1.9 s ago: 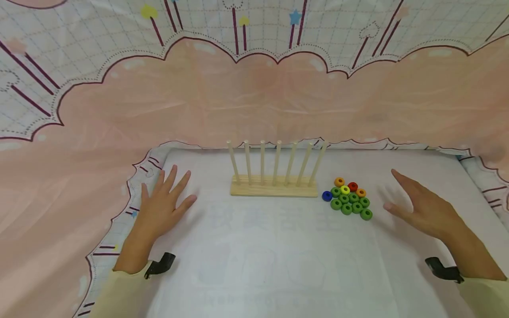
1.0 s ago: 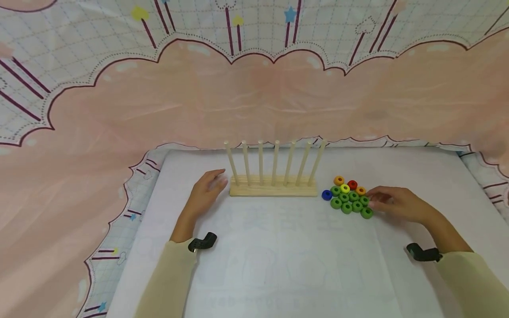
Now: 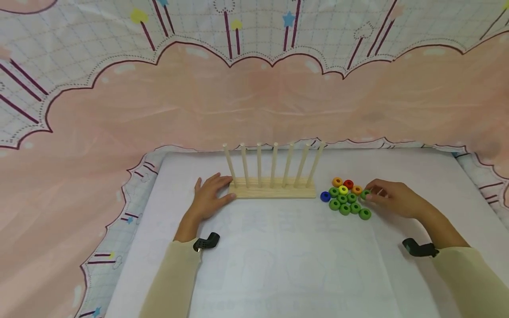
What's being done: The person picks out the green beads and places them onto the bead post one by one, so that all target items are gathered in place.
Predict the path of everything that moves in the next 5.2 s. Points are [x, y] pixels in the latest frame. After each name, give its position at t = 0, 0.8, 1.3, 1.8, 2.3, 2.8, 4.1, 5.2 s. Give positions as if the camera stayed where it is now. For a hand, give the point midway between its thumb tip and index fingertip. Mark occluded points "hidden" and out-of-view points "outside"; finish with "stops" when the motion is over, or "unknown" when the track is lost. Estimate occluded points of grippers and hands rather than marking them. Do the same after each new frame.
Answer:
green wooden bead: [365, 194] [342, 165] [336, 154] [334, 142] [328, 135] [324, 135] [321, 145] [309, 184]
right hand: [359, 195] [337, 167] [331, 154] [329, 144] [322, 136] [318, 137] [316, 146] [328, 155]

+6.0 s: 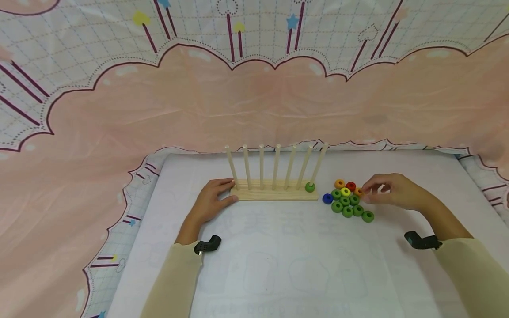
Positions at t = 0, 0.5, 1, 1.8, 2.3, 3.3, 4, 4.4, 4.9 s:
green wooden bead: [368, 216] [368, 216] [368, 215] [370, 209] [370, 196] [346, 157] [327, 139] [325, 146] [325, 147]
right hand: [357, 196] [363, 214] [363, 217] [365, 210] [362, 198] [339, 158] [322, 139] [319, 145] [318, 147]

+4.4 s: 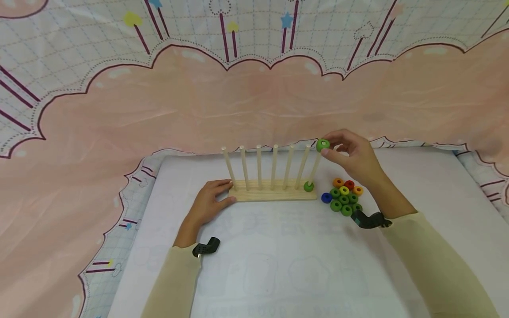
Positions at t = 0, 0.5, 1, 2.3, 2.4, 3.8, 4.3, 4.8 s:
green wooden bead: [323, 145] [323, 146] [322, 147] [309, 184] stops
right hand: [316, 145] [316, 146] [315, 146] [329, 157] [334, 161] [350, 200] stops

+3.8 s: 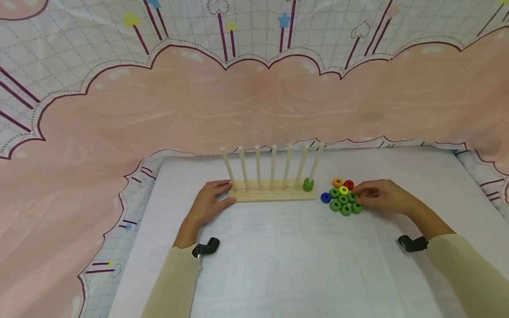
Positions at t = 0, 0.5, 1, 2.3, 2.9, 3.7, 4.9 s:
green wooden bead: [352, 198] [352, 196] [352, 197] [348, 182] [341, 165] [326, 139] [322, 144]
right hand: [349, 199] [348, 198] [346, 199] [341, 185] [334, 166] [319, 140] [315, 144]

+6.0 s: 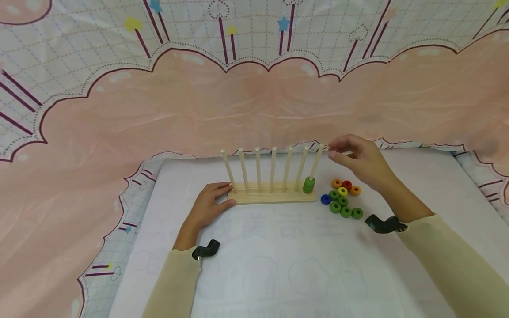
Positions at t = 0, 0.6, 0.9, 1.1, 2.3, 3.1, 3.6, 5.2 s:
green wooden bead: [357, 213] [357, 213] [357, 213] [357, 213] [357, 213] [358, 201] [354, 186] [331, 142]
right hand: [323, 150] [337, 178] [344, 192] [350, 200] [350, 214] [352, 203] [347, 188] [323, 142]

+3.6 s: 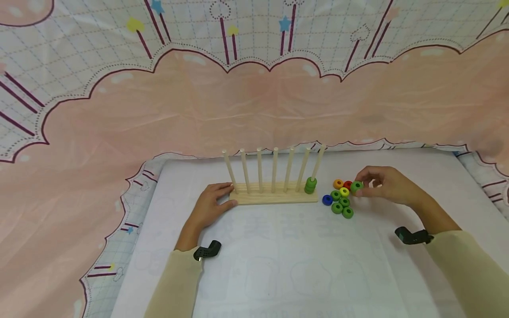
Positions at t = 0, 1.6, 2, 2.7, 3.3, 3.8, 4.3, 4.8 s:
green wooden bead: [356, 186] [332, 143] [322, 140] [324, 143] [323, 149] [322, 150] [322, 151] [313, 177]
right hand: [349, 189] [325, 142] [315, 141] [317, 144] [315, 148] [315, 149] stops

